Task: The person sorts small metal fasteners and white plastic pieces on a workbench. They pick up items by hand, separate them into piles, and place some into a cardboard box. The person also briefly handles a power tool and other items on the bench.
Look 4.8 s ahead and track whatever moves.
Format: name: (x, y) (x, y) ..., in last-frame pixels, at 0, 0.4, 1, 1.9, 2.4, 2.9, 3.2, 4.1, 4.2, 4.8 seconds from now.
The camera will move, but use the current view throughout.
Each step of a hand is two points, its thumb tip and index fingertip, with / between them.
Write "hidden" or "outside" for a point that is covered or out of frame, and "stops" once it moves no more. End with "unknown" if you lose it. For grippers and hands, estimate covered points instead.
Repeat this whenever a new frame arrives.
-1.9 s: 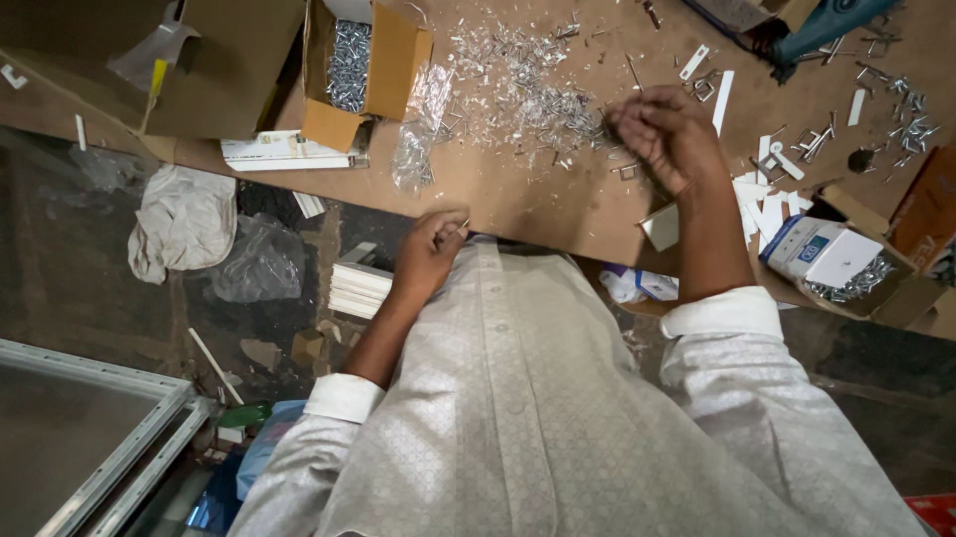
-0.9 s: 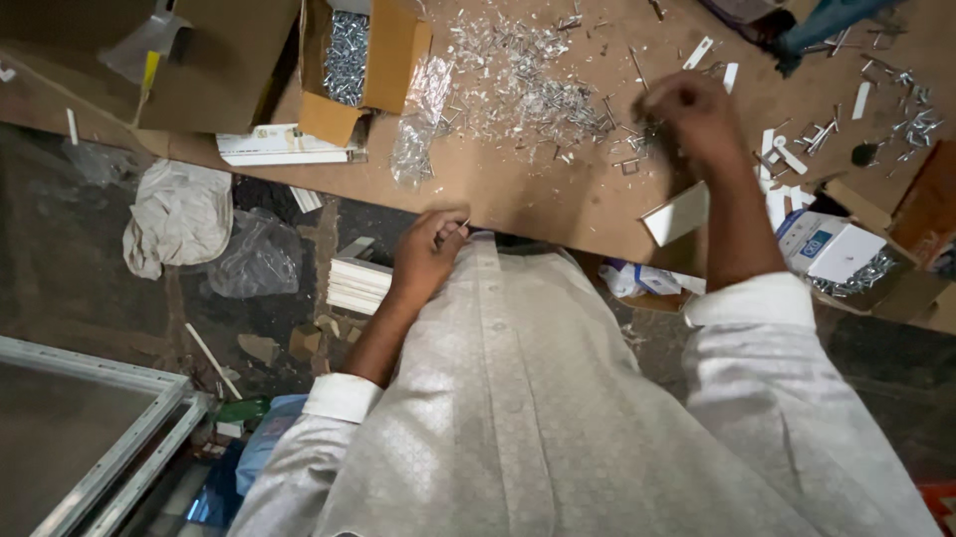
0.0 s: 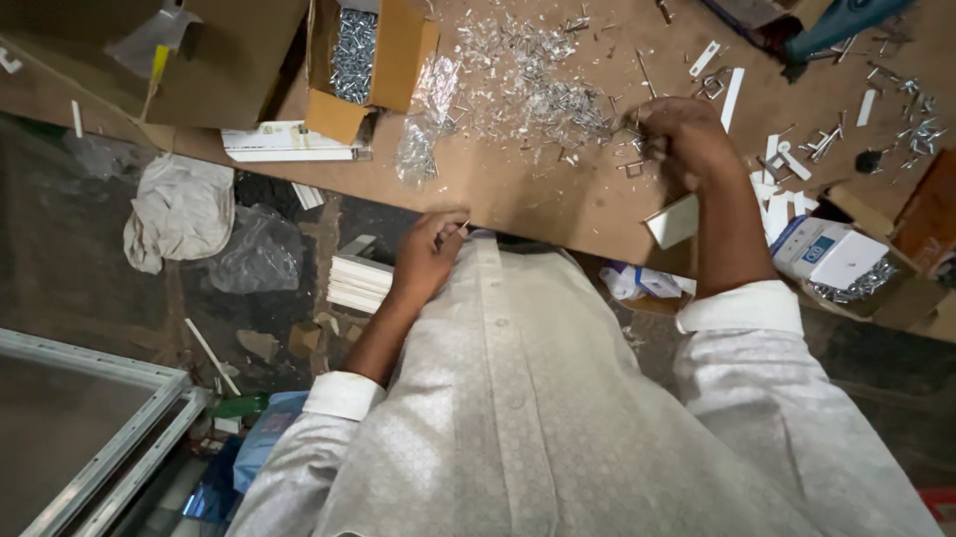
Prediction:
few thin metal rivets: hidden (650, 125) (724, 132) (687, 144) hidden hidden hidden hidden hidden hidden
left hand: (464, 233)/(464, 215) (467, 229)/(467, 211) (467, 230)/(467, 212) (463, 223)/(464, 212) (474, 234)/(466, 228) (477, 235)/(467, 226) (468, 236)/(463, 228) (517, 187)/(506, 152) (497, 178)/(489, 144) (443, 219)/(440, 202)
right hand: (644, 114)/(633, 118) (662, 116)/(652, 118) (743, 103)/(722, 97) (707, 112)/(689, 102) (797, 30)/(761, 19) (605, 117)/(614, 117) (680, 52)/(680, 59) (552, 154)/(527, 168) (575, 127)/(560, 148) (629, 101)/(639, 100)

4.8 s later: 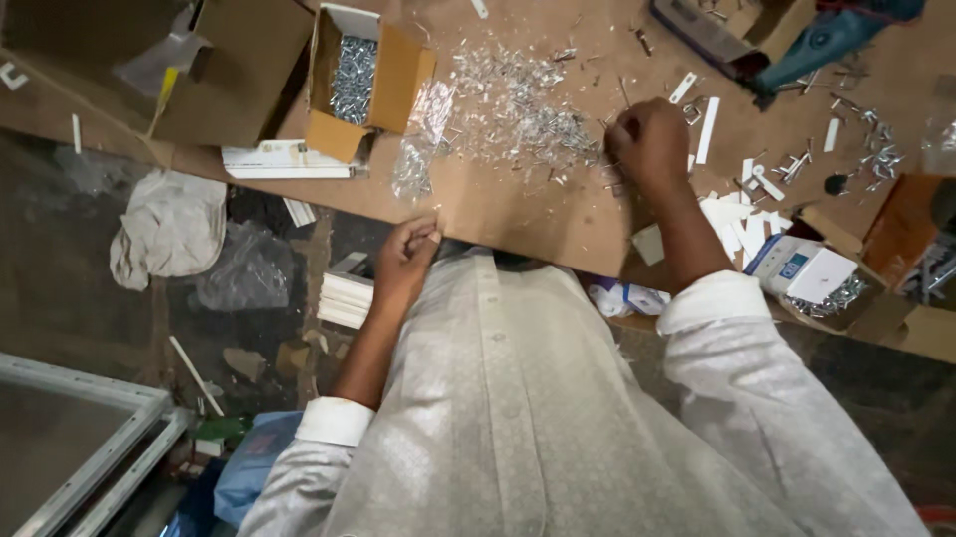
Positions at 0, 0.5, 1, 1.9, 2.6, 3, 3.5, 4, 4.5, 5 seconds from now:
left hand: (436, 236)/(432, 220) (436, 236)/(435, 224) (442, 237)/(440, 225) (443, 240)/(442, 228) (444, 240)/(443, 228) (443, 244)/(441, 230) (447, 240)/(444, 227) (450, 239)/(449, 227) (500, 192)/(510, 203) (464, 225)/(468, 221)
right hand: (614, 125)/(623, 125) (635, 111)/(644, 107) (623, 162)/(629, 153) (724, 71)/(734, 66) (646, 166)/(642, 156) (653, 167)/(658, 162) (687, 144)/(692, 130) (709, 138)/(690, 129) (566, 193)/(569, 173) (624, 167)/(625, 159)

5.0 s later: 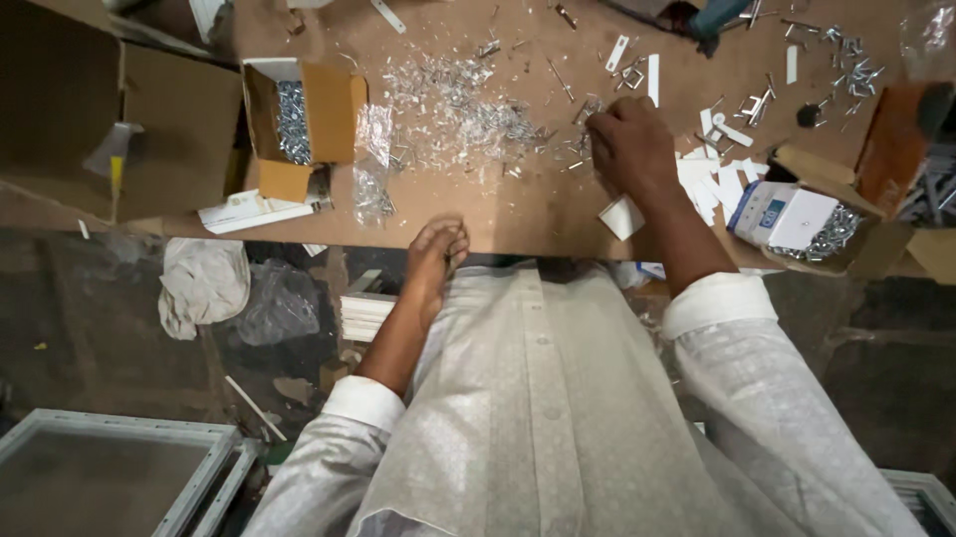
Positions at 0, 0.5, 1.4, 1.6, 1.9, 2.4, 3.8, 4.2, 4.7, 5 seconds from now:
left hand: (452, 228)/(456, 223) (481, 36)/(483, 19) (466, 102)/(474, 94) (476, 166)/(486, 158) (487, 178)/(494, 168) (524, 198)/(530, 190) (568, 147)/(571, 146) (540, 161)/(542, 153) (556, 153)/(551, 152) (550, 148)/(551, 150)
right hand: (597, 139)/(596, 130) (606, 156)/(612, 141) (693, 109)/(700, 98) (623, 169)/(632, 164) (600, 155)/(608, 155) (568, 214)/(577, 199) (650, 181)/(638, 185) (585, 151)/(598, 154) (641, 163)/(629, 172) (640, 187)/(620, 192)

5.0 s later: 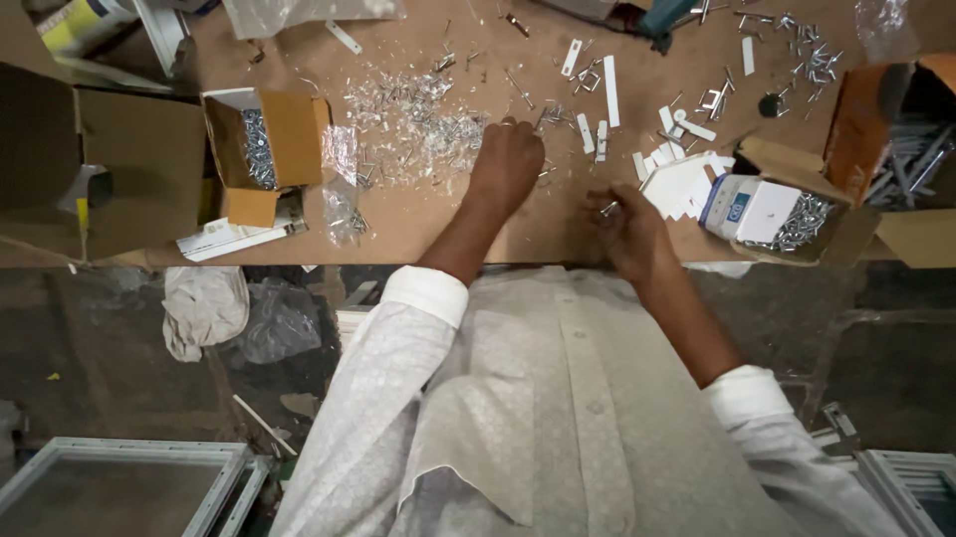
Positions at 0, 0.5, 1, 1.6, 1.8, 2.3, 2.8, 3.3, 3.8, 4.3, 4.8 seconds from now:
handful of small silver screws: hidden hidden hidden hidden hidden hidden hidden hidden (456, 263) (457, 274) (435, 287)
left hand: (526, 152)/(527, 154) (538, 180)/(530, 167) (475, 207)/(474, 196) (467, 212)/(464, 199) (460, 216)/(458, 205) (466, 218)/(464, 208) (465, 227)/(462, 216) (476, 195)/(496, 193) (453, 236)/(459, 225) (461, 249)/(468, 238) (436, 260)/(444, 250)
right hand: (618, 184)/(599, 191) (561, 156)/(560, 170) (613, 149)/(623, 143) (597, 104)/(601, 106) (663, 82)/(648, 91) (590, 130)/(595, 126) (715, 92)/(696, 103) (495, 229)/(486, 201) (571, 179)/(572, 169) (610, 53)/(608, 47) (597, 43)/(603, 35)

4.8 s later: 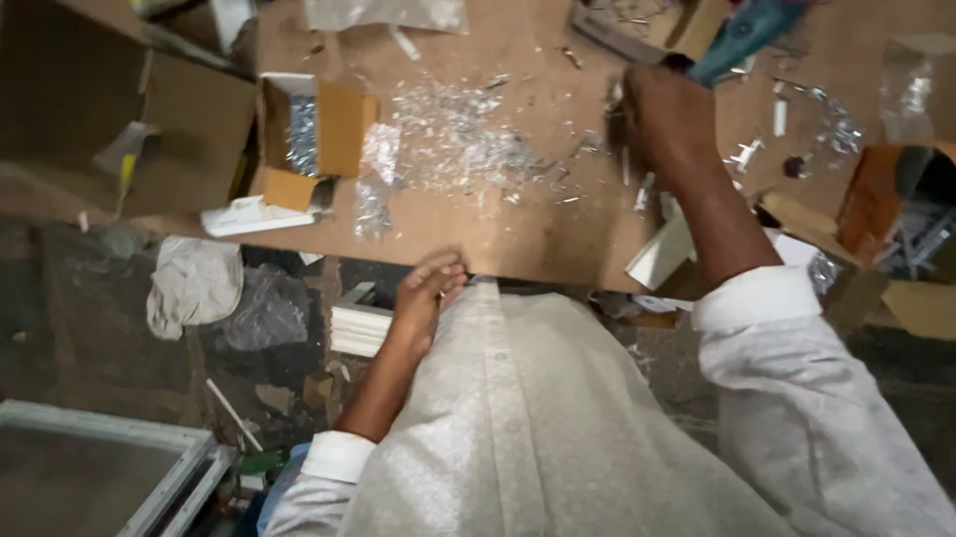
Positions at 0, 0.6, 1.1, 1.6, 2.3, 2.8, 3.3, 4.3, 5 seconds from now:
handful of small silver screws: (441, 295) (448, 92) outside stops
left hand: (446, 269)/(454, 261) (481, 135)/(489, 126) outside outside (427, 254)/(426, 237) (443, 254)/(443, 236) (447, 255)/(448, 236) (462, 258)/(459, 240) (513, 248)/(518, 238)
right hand: (634, 86)/(641, 80) (569, 261)/(580, 252) (619, 373)/(621, 368) (602, 336)/(610, 330) (744, 186)/(746, 176) (722, 160)/(722, 150) (728, 140)/(735, 136) (706, 192)/(705, 187) (663, 203)/(658, 195)

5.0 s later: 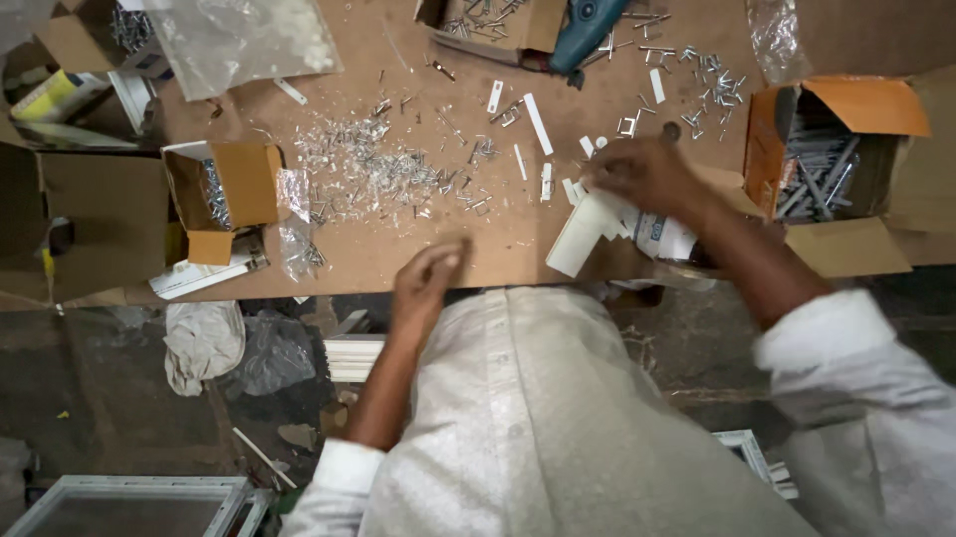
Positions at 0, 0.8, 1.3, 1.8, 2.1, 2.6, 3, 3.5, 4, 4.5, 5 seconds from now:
small bunch of metal rivets: (600, 172) (605, 210) (577, 235) (574, 250) hidden hidden hidden hidden hidden hidden hidden
small silver screw: hidden (465, 127) (393, 60) outside hidden hidden hidden hidden hidden hidden hidden
left hand: (454, 258)/(459, 246) (449, 112)/(482, 103) (416, 55)/(424, 56) outside (355, 108)/(379, 101) (371, 250)/(382, 239) (380, 260)/(389, 251) (385, 270)/(394, 260) (392, 275)/(399, 261) (404, 263)/(411, 253) (407, 267)/(413, 256)
right hand: (587, 186)/(583, 179) (630, 186)/(604, 192) (591, 215)/(575, 218) (587, 228)/(570, 227) (557, 124)/(544, 125) (628, 89)/(629, 84) (635, 102)/(638, 89) (674, 80)/(671, 86) (678, 94)/(673, 94) (601, 153)/(611, 143) (639, 146)/(642, 136)

